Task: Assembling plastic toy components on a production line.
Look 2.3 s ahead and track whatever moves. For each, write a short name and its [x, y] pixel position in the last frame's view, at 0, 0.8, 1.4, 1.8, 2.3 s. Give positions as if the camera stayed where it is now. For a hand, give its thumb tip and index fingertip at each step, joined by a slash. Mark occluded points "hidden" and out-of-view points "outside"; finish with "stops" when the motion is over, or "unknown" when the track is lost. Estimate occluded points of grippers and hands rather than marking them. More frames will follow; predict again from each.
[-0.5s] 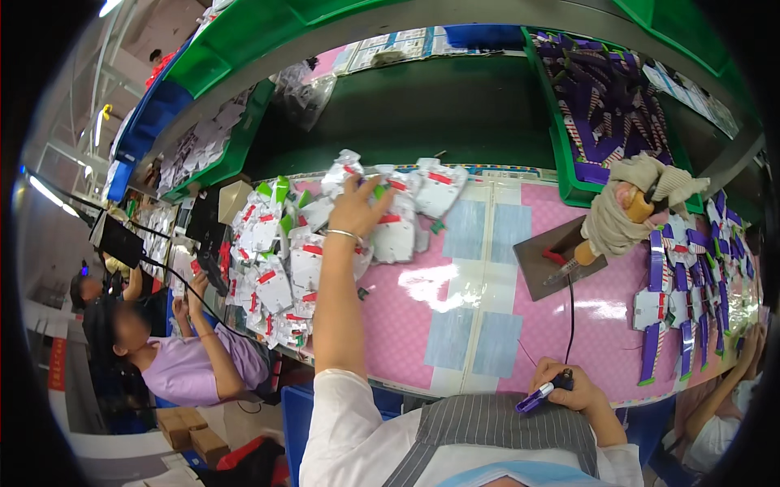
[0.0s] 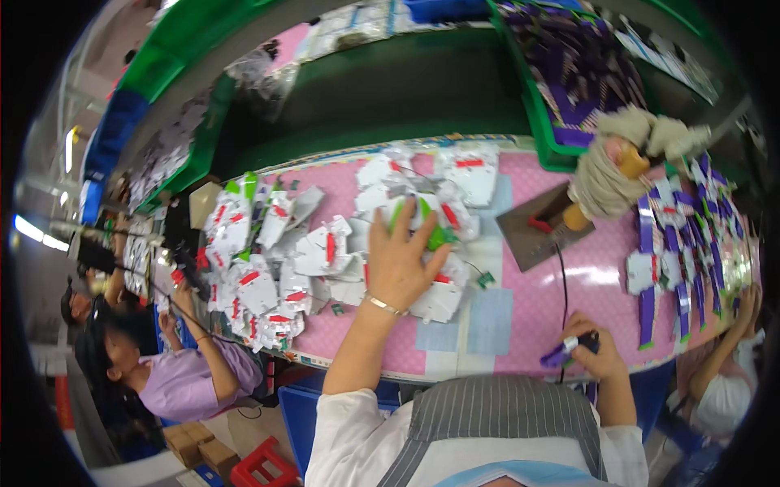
white toy body with red clip: [441, 290] [454, 342] [480, 342] stops
purple toy wing with green tip: [563, 352] [521, 348] [526, 366] [520, 368] [515, 368]
white toy body with red clip: [353, 280] [440, 291] stops
small black corded tool: [589, 341] [564, 356] [545, 366] [540, 365] [527, 363]
left hand: [443, 249]/[433, 215] [454, 349]/[425, 311] [481, 349]/[473, 318] stops
right hand: [570, 354]/[567, 339] [519, 374]/[515, 367] [535, 366]/[535, 357] [532, 362]/[529, 353] [527, 363]/[516, 341]

